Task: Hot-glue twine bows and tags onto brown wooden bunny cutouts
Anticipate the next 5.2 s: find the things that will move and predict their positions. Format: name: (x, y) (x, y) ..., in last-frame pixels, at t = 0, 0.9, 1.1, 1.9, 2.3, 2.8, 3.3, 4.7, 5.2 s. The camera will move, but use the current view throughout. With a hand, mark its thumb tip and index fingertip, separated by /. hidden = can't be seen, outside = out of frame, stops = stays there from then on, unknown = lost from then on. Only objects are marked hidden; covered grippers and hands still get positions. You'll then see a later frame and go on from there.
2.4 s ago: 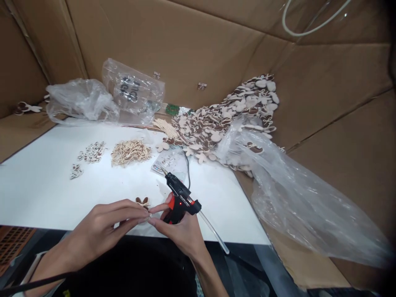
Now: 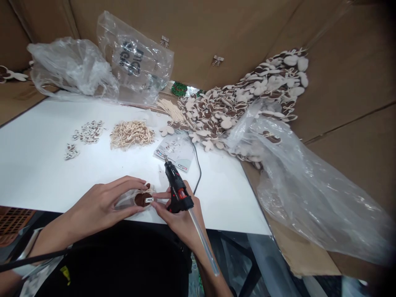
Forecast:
small white tag: (149, 200) (149, 200) (149, 200) (147, 201) (148, 200) (149, 200) (149, 200) (152, 193) (151, 191)
left hand: (142, 204)/(148, 187) (139, 205)/(145, 187) (139, 204)/(146, 186) (140, 203)/(147, 189) (141, 203)/(147, 190) (135, 199)/(146, 194) (135, 198)/(148, 197) (144, 185)/(147, 184) (150, 190)/(146, 191)

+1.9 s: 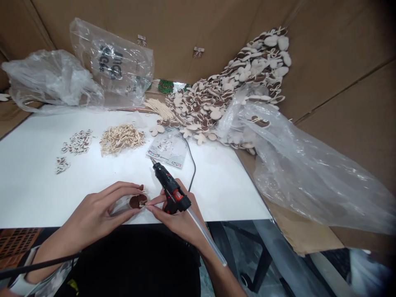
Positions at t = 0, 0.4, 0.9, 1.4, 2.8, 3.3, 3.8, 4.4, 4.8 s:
black and red hot glue gun: (171, 187) (175, 185) (176, 184) (178, 184) (175, 183) (174, 188) (169, 194) (166, 198) (162, 202)
small white tag: (142, 204) (143, 202) (143, 202) (144, 203) (146, 195) (145, 193) (145, 193) (145, 193) hidden
left hand: (136, 207)/(141, 191) (136, 206)/(141, 193) (130, 203)/(140, 197) (130, 202)/(142, 200) (137, 188)/(140, 186) (142, 192)/(140, 194) (142, 194)/(141, 193) stops
right hand: (148, 206)/(160, 195) (147, 201)/(160, 193) (148, 201)/(157, 192) (148, 200)/(157, 195) (146, 196)/(159, 191) (147, 199)/(159, 194) (148, 201)/(157, 197) (150, 203)/(158, 196) (154, 203)/(158, 200)

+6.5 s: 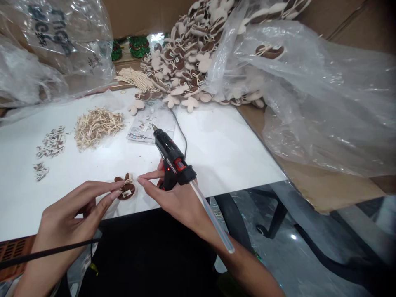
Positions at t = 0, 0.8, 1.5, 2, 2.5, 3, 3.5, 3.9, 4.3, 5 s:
black and red hot glue gun: (173, 159) (152, 170) (150, 176) (156, 170) (157, 169) (158, 166) (158, 161) (157, 160) (156, 159) (160, 156)
left hand: (117, 192)/(124, 187) (118, 202)/(122, 193) (119, 200)/(125, 194) (115, 197)/(120, 189) (118, 194)/(121, 191) (117, 194)/(124, 190) (117, 195)/(121, 184) (126, 197)/(129, 183) stops
right hand: (139, 177)/(151, 174) (132, 195)/(146, 180) (129, 194)/(142, 181) (133, 188)/(146, 181) (132, 187)/(145, 176) (129, 187)/(146, 176) (130, 183)/(142, 176) (131, 182)/(144, 172) (130, 181)/(144, 170) (131, 177)/(148, 169)

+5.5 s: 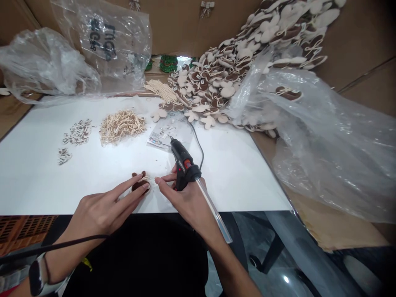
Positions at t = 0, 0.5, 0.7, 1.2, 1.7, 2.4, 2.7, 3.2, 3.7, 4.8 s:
black and red hot glue gun: (185, 164) (186, 164) (187, 163) (182, 166) (181, 165) (165, 171) (164, 171) (166, 171) (165, 174) (167, 174)
brown wooden bunny cutout with twine bow: (140, 183) (141, 184) (141, 184) (142, 185) (141, 186) (138, 192) (137, 194) (125, 200) (137, 196) (137, 197)
left hand: (130, 197)/(146, 183) (131, 197)/(146, 188) (134, 196)/(148, 189) (137, 196)/(149, 187) (139, 196)/(142, 189) (129, 194)/(141, 194) (129, 194)/(142, 195) (115, 195)/(125, 198) (135, 186)/(137, 190) (134, 181)/(129, 183)
right hand: (158, 176)/(169, 171) (159, 177)/(168, 173) (158, 176)/(169, 174) (157, 179)/(166, 178) (155, 179)/(165, 176) (149, 190)/(163, 181) (148, 190)/(162, 180) (149, 186)/(163, 181) (139, 204)/(162, 186) (146, 199)/(164, 185)

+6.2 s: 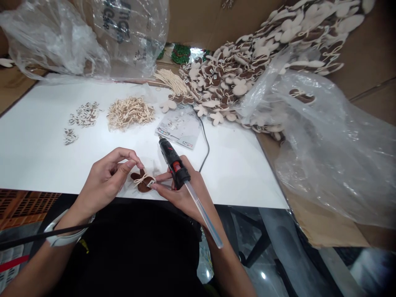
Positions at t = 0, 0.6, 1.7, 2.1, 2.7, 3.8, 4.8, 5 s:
black and red hot glue gun: (174, 163) (174, 163) (175, 163) (175, 164) (189, 159) (191, 163) (197, 167) (193, 167)
brown wooden bunny cutout with twine bow: (143, 181) (143, 181) (143, 180) (143, 181) (148, 179) (134, 179) (141, 175) (143, 176)
left hand: (142, 157)/(137, 163) (137, 153)/(141, 156) (140, 160)/(137, 154) (130, 152)/(134, 155) (142, 170)/(144, 155) (143, 179)/(150, 172) (147, 180)/(152, 164) (149, 182)/(151, 166)
right hand: (150, 185)/(170, 174) (151, 184)/(169, 174) (150, 184)/(169, 174) (151, 185)/(169, 173) (156, 173)/(174, 167) (156, 177)/(168, 175) (155, 183)/(156, 183) (156, 183)/(158, 182)

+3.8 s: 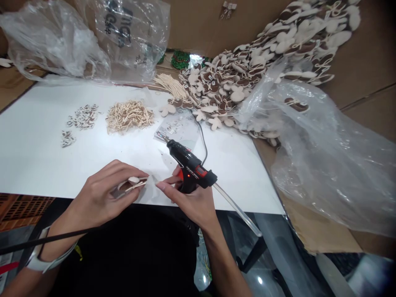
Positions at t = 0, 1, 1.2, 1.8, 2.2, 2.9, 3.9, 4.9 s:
black and red hot glue gun: (190, 167) (195, 172) (191, 172) (189, 175) (191, 175) (196, 176) (178, 182) (177, 182)
brown wooden bunny cutout with twine bow: (132, 184) (140, 180) (141, 180) (142, 177) (145, 176) (141, 173) (123, 160) (122, 163)
left hand: (141, 184)/(148, 177) (146, 185)/(150, 168) (147, 186)/(150, 170) (145, 187)/(148, 167) (142, 186)/(147, 186) (139, 180)/(141, 186) (128, 168)/(127, 171) (130, 169)/(111, 173)
right hand: (154, 182)/(166, 179) (153, 187)/(154, 188) (154, 187)/(156, 187) (152, 190)/(157, 190) (154, 189)/(152, 188) (161, 192)/(162, 188) (169, 185)/(168, 202) (169, 183)/(178, 206)

